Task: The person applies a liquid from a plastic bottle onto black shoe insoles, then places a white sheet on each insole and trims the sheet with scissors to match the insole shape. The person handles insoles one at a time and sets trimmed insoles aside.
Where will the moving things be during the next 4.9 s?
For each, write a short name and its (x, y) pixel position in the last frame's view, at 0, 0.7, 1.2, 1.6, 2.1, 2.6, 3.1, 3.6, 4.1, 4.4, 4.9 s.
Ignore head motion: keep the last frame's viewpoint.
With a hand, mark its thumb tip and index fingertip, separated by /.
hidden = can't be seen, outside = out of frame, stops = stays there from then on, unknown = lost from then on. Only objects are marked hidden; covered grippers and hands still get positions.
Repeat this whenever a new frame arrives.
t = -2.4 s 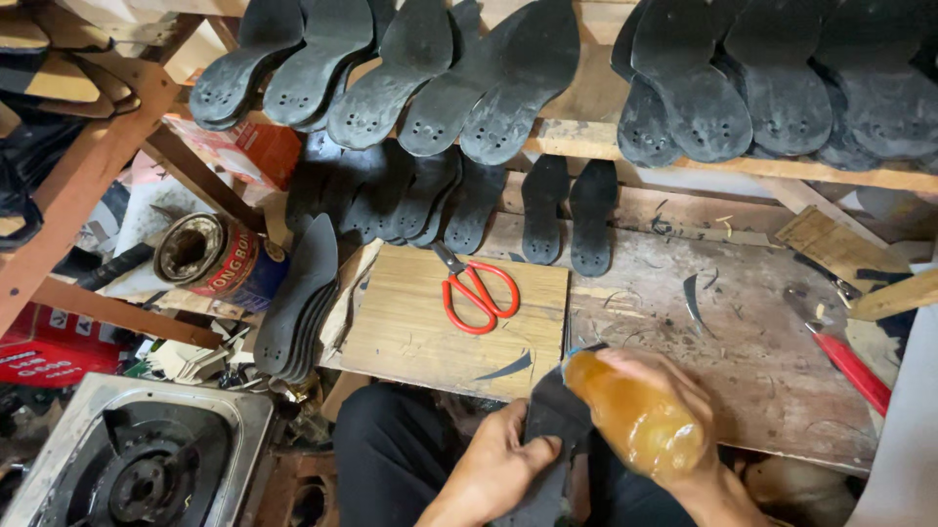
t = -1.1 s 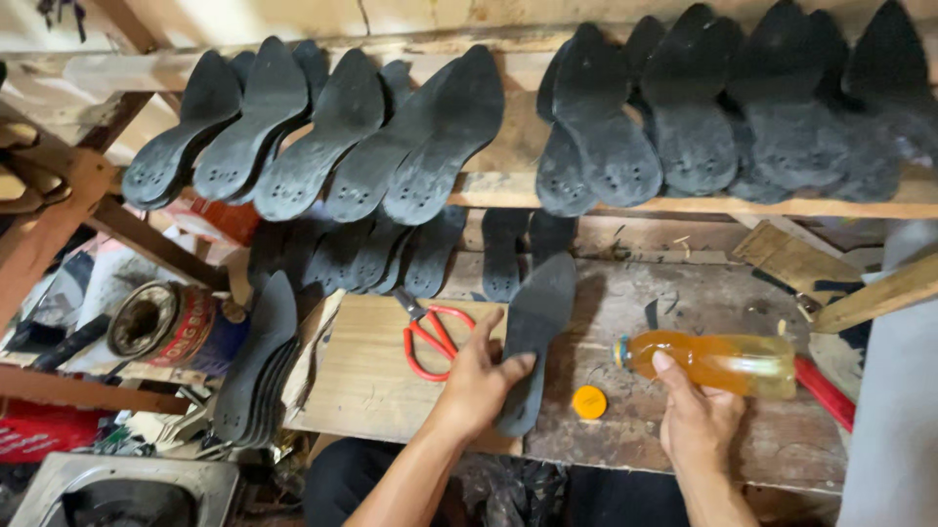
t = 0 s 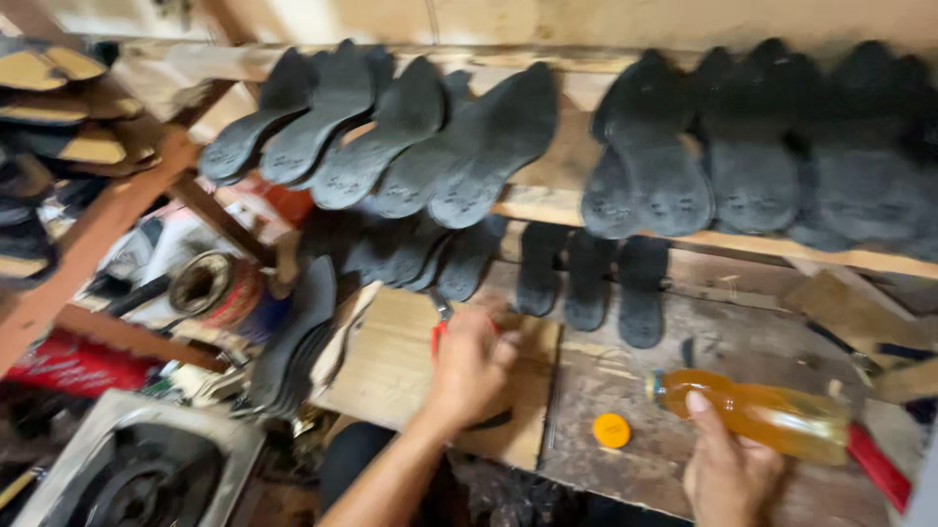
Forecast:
plastic bottle of amber liquid: (755, 414) (745, 426) (707, 455) (711, 475) (673, 504) outside outside (626, 499) (639, 511) outside outside
black shoe insole: (295, 331) (288, 315) (446, 451) (449, 442) (497, 493) (526, 518) (518, 494) (537, 509) (533, 504) (529, 495) (538, 524)
left hand: (509, 341)/(496, 302) (274, 363)/(240, 322) (435, 440)/(445, 430) (405, 448)/(411, 417) (486, 524)/(500, 502) outside/(508, 495) outside/(505, 482) outside/(530, 495) outside/(531, 483) outside/(527, 488) outside/(551, 503)
right hand: (697, 401)/(714, 392) (690, 416)/(705, 406) (644, 453)/(670, 431) (646, 461)/(638, 460) (603, 499)/(617, 473) (528, 518)/(544, 474) outside/(595, 479) (576, 488)/(602, 448) (584, 480)/(618, 430) (594, 504)/(620, 449) outside/(561, 480)

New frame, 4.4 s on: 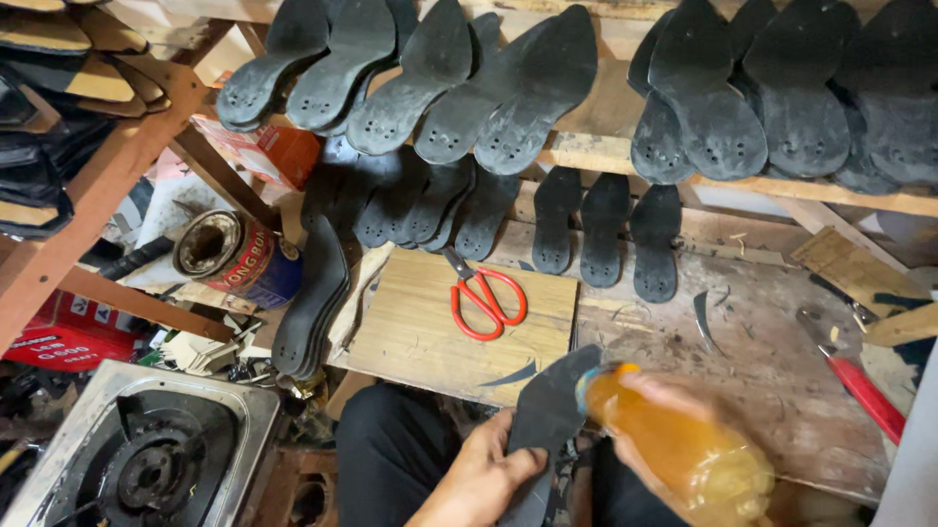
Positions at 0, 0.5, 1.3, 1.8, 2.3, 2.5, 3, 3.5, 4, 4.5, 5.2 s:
plastic bottle of amber liquid: (679, 444) (631, 457) (800, 374) (857, 388) (842, 382) (847, 383) (807, 369) (794, 394) (664, 424) (599, 454) (690, 465)
black shoe insole: (547, 429) (555, 454) (556, 378) (672, 284) (709, 255) (706, 246) stops
black shoe insole: (309, 294) (309, 294) (309, 294) (309, 294) (309, 294) (309, 294) (309, 294) (318, 280) (502, 409) (553, 452) (535, 430)
left hand: (544, 460)/(554, 418) (566, 475)/(577, 431) (557, 414)/(549, 361) (696, 312)/(678, 260) (754, 249)/(741, 217) (748, 270)/(740, 243) (366, 282)/(341, 249) (318, 316)/(288, 282) (502, 431)/(492, 389) (553, 486)/(561, 429) (533, 468)/(546, 431)
right hand: (629, 425)/(657, 376) (591, 447)/(606, 402) (743, 379)/(756, 367) (804, 380)/(836, 364) (791, 373)/(818, 360) (794, 373)/(821, 359) (781, 367)/(797, 358) (762, 385)/(784, 372) (600, 420)/(599, 400) (560, 445)/(574, 398) (632, 466)/(641, 415)

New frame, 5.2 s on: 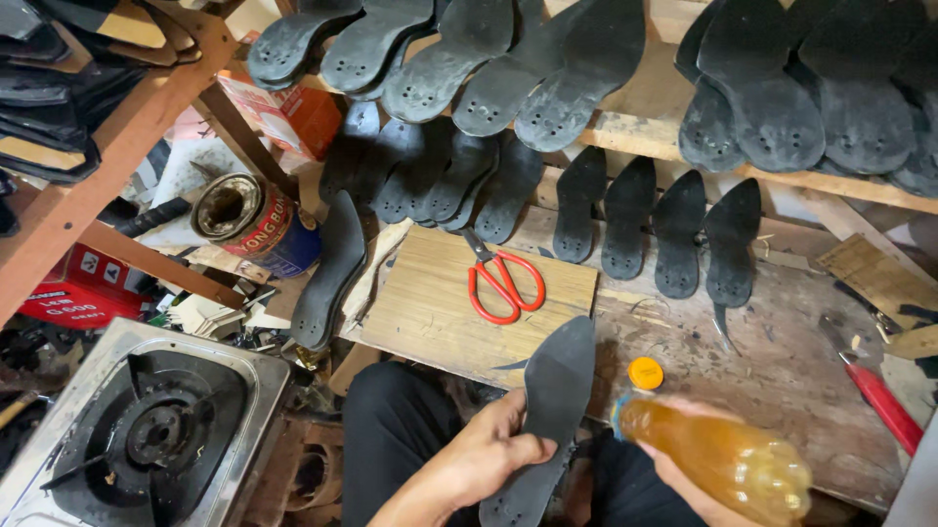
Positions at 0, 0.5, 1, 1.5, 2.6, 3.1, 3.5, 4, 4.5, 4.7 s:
plastic bottle of amber liquid: (714, 457) (687, 405) (713, 396) (700, 453) (681, 470) (689, 465) (757, 353) (802, 369) (837, 381) (840, 383)
black shoe insole: (548, 414) (584, 445) (580, 443) (564, 426) (551, 419) (564, 432) (567, 431) (593, 370) (734, 272) (789, 275)
left hand: (552, 449)/(564, 414) (576, 495)/(585, 449) (573, 496)/(592, 441) (568, 474)/(582, 423) (548, 456)/(565, 422) (561, 484)/(556, 428) (557, 477)/(586, 441) (596, 408)/(606, 360) (754, 285)/(738, 242) (825, 280)/(810, 250)
right hand: (652, 454)/(666, 404) (635, 397)/(664, 362) (651, 392)/(673, 366) (648, 427)/(675, 381) (647, 475)/(648, 420) (642, 430)/(674, 394) (707, 360)/(708, 346) (755, 364)/(786, 345) (804, 375)/(829, 355) (805, 373)/(820, 355)

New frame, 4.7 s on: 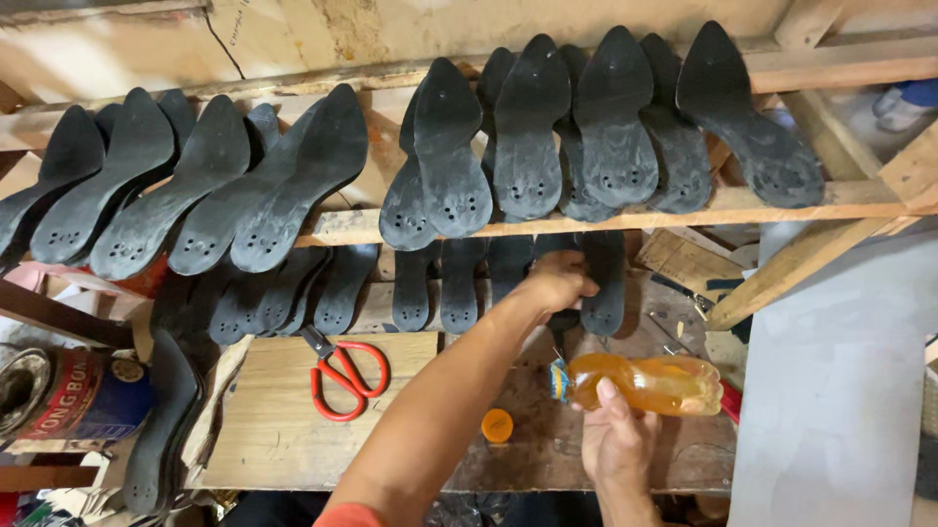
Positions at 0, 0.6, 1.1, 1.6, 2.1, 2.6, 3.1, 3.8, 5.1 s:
plastic bottle of amber liquid: (640, 385) (638, 382) (614, 380) (588, 400) (439, 491) outside (491, 518) outside outside
black shoe insole: (161, 420) (161, 420) (167, 386) (152, 394) (388, 504) outside (374, 509) outside outside
left hand: (609, 286)/(600, 259) (521, 322)/(517, 296) (149, 423)/(118, 422) (163, 451)/(128, 438) outside/(377, 498) outside/(377, 513) outside/(363, 493) outside outside/(395, 517)
right hand: (609, 385)/(622, 361) (601, 384)/(619, 356) (582, 384)/(592, 365) (543, 405)/(550, 385) (389, 507)/(390, 462) outside/(341, 487) outside/(451, 474) outside/(354, 504) outside/(424, 477)

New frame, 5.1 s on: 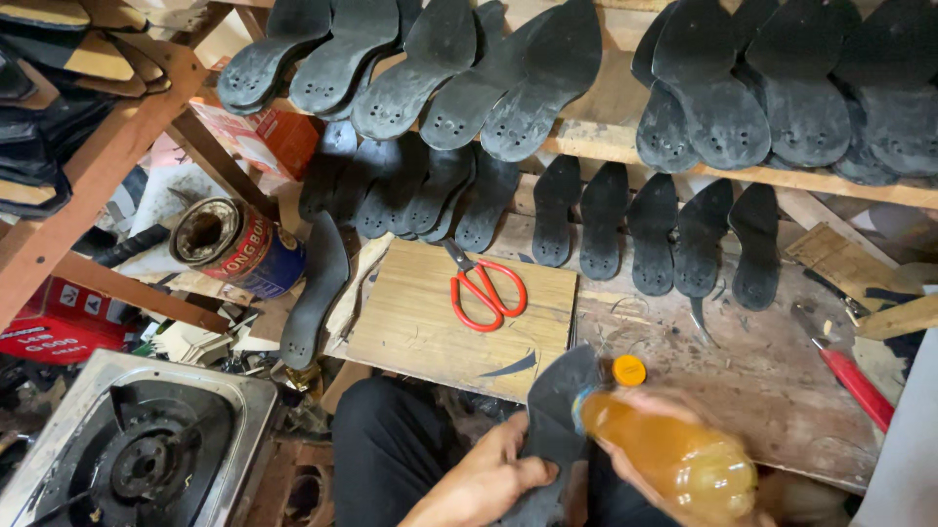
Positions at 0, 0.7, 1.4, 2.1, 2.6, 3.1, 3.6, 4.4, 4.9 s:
plastic bottle of amber liquid: (668, 454) (675, 419) (691, 428) (689, 416) (778, 359) (788, 358) (797, 360) (786, 363) (706, 389)
black shoe insole: (551, 432) (558, 443) (537, 411) (525, 394) (534, 351) (564, 233) (584, 218) stops
black shoe insole: (315, 288) (315, 288) (315, 288) (315, 288) (315, 288) (315, 288) (315, 288) (329, 268) (553, 393)
left hand: (555, 474)/(571, 419) (557, 485)/(570, 441) (543, 437)/(553, 394) (531, 418)/(541, 377) (531, 376)/(526, 330) (569, 239)/(555, 213) (535, 263)/(532, 239) (336, 302)/(315, 284) (558, 409)/(562, 371)
right hand: (615, 440)/(630, 388) (610, 409)/(625, 365) (627, 426)/(631, 389) (636, 428)/(645, 389) (726, 351)/(735, 344) (743, 349)/(752, 344) (749, 350)/(753, 347) (734, 351)/(746, 349) (639, 389)/(645, 372)

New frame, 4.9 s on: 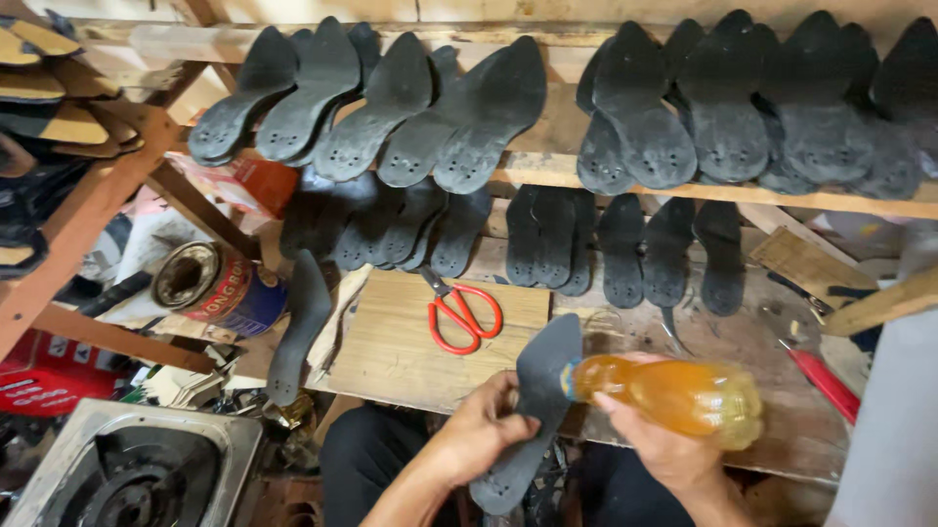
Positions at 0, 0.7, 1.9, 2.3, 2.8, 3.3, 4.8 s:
plastic bottle of amber liquid: (667, 395) (618, 429) (629, 433) (631, 435) (677, 396) (610, 447) (716, 336)
black shoe insole: (533, 410) (554, 434) (560, 451) (556, 442) (553, 440) (545, 438) (535, 426)
left hand: (533, 426)/(537, 388) (556, 458)/(563, 409) (556, 479)/(560, 426) (550, 473)/(558, 422) (544, 472)/(553, 424) (539, 470)/(547, 419) (531, 463)/(537, 419)
right hand: (606, 400)/(609, 383) (581, 423)/(595, 380) (586, 425)/(600, 381) (594, 413)/(617, 375) (623, 395)/(639, 365) (580, 448)/(587, 402) (664, 339)/(680, 327)

